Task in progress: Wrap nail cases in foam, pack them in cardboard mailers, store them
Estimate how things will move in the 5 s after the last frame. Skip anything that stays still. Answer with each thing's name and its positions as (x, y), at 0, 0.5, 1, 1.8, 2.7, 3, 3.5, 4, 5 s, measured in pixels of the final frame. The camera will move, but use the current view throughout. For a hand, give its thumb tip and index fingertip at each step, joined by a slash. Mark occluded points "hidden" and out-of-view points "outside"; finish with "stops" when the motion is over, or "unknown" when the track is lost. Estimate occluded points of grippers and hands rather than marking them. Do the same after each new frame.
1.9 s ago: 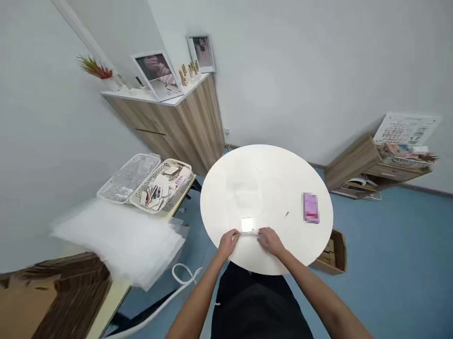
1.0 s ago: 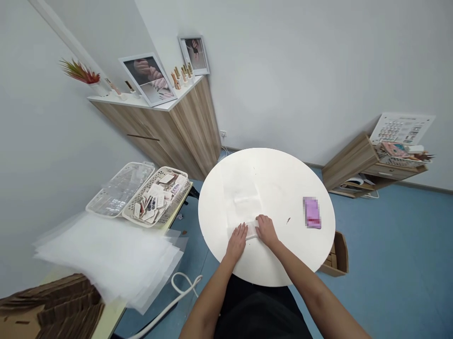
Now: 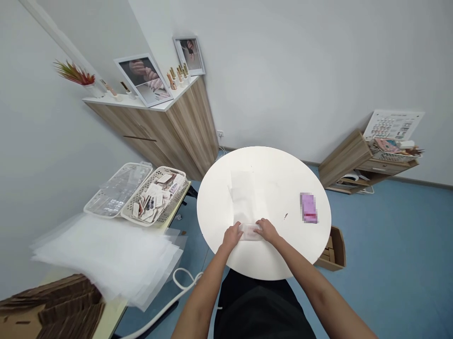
white foam wrapping sheet: (248, 209) (249, 209) (248, 211) (247, 211) (248, 212) (249, 212) (253, 223) (252, 217) (248, 216)
left hand: (241, 232)/(242, 226) (246, 242)/(252, 226) (248, 237)/(248, 234) (247, 239)/(251, 223) (245, 223)/(242, 226) (244, 227)/(248, 217) (250, 242)/(253, 230) (250, 219)/(251, 219) (252, 241)/(258, 227)
right hand: (256, 229)/(256, 225) (256, 240)/(251, 227) (257, 237)/(255, 234) (254, 237)/(251, 225) (253, 224)/(253, 218) (254, 225)/(251, 216) (259, 244)/(253, 230) (258, 222)/(258, 217) (262, 229)/(258, 224)

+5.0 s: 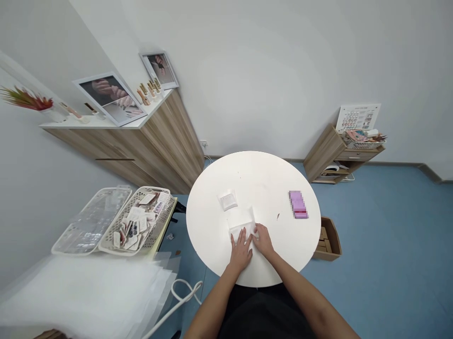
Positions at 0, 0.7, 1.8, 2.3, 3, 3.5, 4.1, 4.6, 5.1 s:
white foam wrapping sheet: (241, 224) (241, 228) (247, 221) (245, 214) (248, 205) (252, 210) stops
right hand: (256, 235)/(252, 230) (253, 247)/(245, 234) (258, 242)/(248, 232) (246, 216)/(244, 213) (254, 214)/(247, 208) (235, 219)/(232, 213) outside outside outside

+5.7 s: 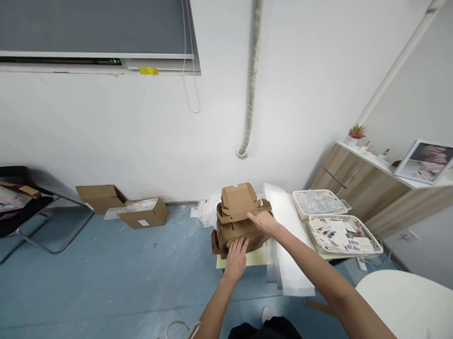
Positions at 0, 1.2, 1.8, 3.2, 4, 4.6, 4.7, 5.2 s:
brown cardboard mailer: (242, 204) outside outside outside outside outside outside outside
left hand: (240, 255)/(249, 240) outside outside outside outside outside outside outside
right hand: (255, 220)/(250, 218) outside outside outside outside outside outside outside

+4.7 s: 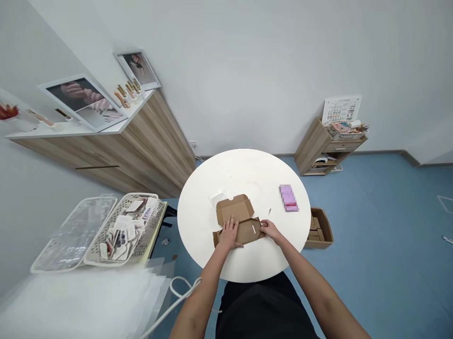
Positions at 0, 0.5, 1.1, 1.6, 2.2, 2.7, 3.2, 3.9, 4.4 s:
brown cardboard mailer: (237, 221) (236, 222) (236, 222) (236, 222) (236, 224) (238, 223) (238, 223) (213, 227) (204, 224)
left hand: (243, 247)/(238, 218) (243, 250)/(238, 218) (243, 250)/(238, 219) (243, 246)/(237, 220) (215, 242)/(217, 242) (227, 237)/(228, 237) (226, 238)/(227, 235) (230, 245)/(214, 230) (220, 236)/(201, 226)
right hand: (260, 229)/(259, 224) (251, 231)/(254, 231) (251, 228)/(253, 223) (247, 248)/(239, 220) stops

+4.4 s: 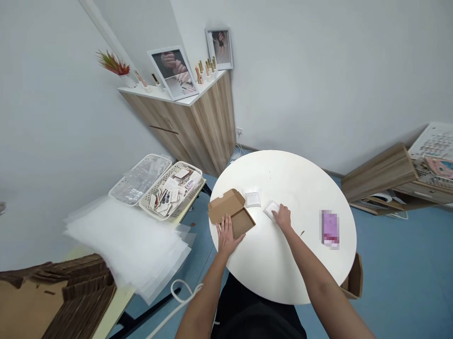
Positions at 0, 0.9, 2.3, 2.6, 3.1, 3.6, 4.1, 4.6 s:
white foam wrapping sheet: (272, 210) (236, 221) (231, 225) (235, 226) (244, 232) (246, 230) (257, 224) (255, 223)
small translucent white packet: (252, 198) (252, 198) (250, 198) (255, 199) (252, 224) (256, 224) (268, 222) (268, 224)
brown cardboard mailer: (232, 214) (228, 215) (228, 213) (231, 214) (240, 217) (245, 216) (262, 210) (262, 212)
left hand: (243, 232)/(229, 215) (234, 237)/(222, 218) (236, 233)/(230, 219) (239, 234)/(232, 220) (248, 240)/(244, 225) (249, 240)/(249, 224) (257, 230)/(260, 217) (251, 195)/(248, 192)
right hand: (274, 210)/(278, 205) (240, 222)/(242, 217) (249, 203)/(250, 194) (254, 196)/(256, 196) (256, 220)/(257, 216) (254, 232)/(255, 221) (274, 217)/(277, 216) (280, 196)/(279, 199)

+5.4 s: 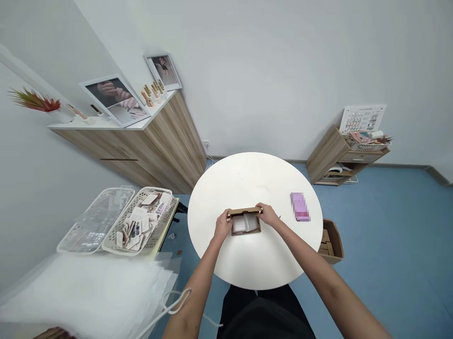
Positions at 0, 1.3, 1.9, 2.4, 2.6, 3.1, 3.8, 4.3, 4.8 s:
brown cardboard mailer: (245, 220) (247, 230) (249, 231) (248, 227) (247, 228) (247, 228) (247, 229) (247, 230) (246, 234)
left hand: (230, 220)/(234, 210) (237, 246)/(234, 228) (235, 227)/(236, 230) (230, 221)/(234, 221) (231, 222)/(234, 222) (231, 225)/(233, 225) (232, 227)/(236, 226) (230, 229)/(235, 223) (232, 239)/(237, 228)
right hand: (259, 215)/(254, 210) (267, 242)/(259, 224) (260, 221)/(260, 227) (258, 220)/(257, 217) (257, 221)/(256, 221) (256, 221)/(256, 221) (257, 221)/(256, 220) (259, 226)/(256, 219) (262, 240)/(255, 227)

